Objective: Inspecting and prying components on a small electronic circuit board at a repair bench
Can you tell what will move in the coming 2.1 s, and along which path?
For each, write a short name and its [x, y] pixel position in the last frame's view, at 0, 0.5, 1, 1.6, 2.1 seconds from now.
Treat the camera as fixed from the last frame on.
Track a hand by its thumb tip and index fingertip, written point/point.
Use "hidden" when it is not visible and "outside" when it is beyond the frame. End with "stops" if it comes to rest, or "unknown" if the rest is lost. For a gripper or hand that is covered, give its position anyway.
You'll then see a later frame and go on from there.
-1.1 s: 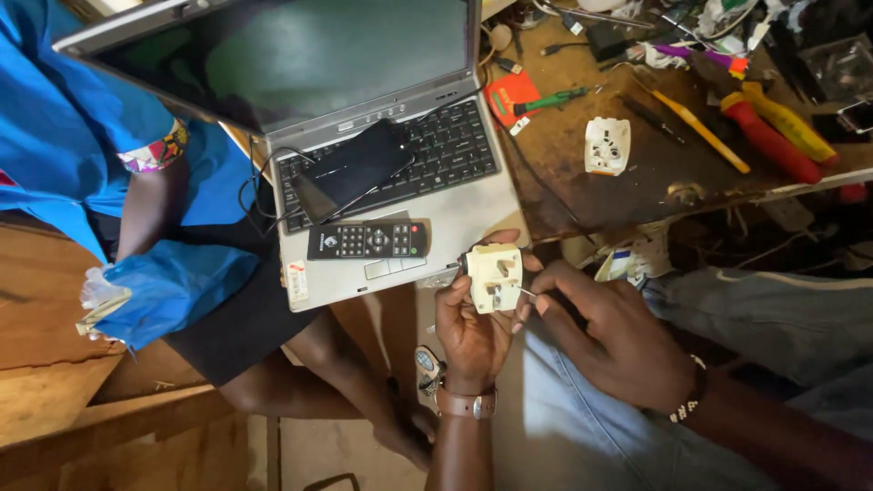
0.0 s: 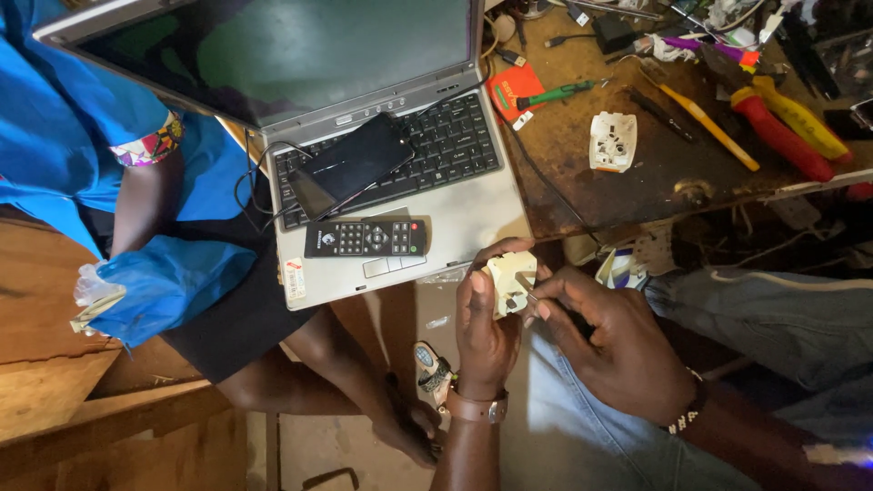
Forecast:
cream plug adapter with metal prongs: [511, 282] [511, 284] [522, 282] [536, 281] [508, 277]
small dark-handled screwdriver: [569, 314] [569, 316] [573, 313] [597, 299] [617, 286]
left hand: [477, 276]/[524, 250] [476, 277]/[526, 250] [497, 277]/[538, 255] [536, 281]/[561, 250] [485, 280]/[519, 233]
right hand: [540, 308]/[538, 313] [539, 309]/[536, 307] [542, 303]/[545, 314] [558, 311]/[555, 250] [581, 288]/[577, 281]

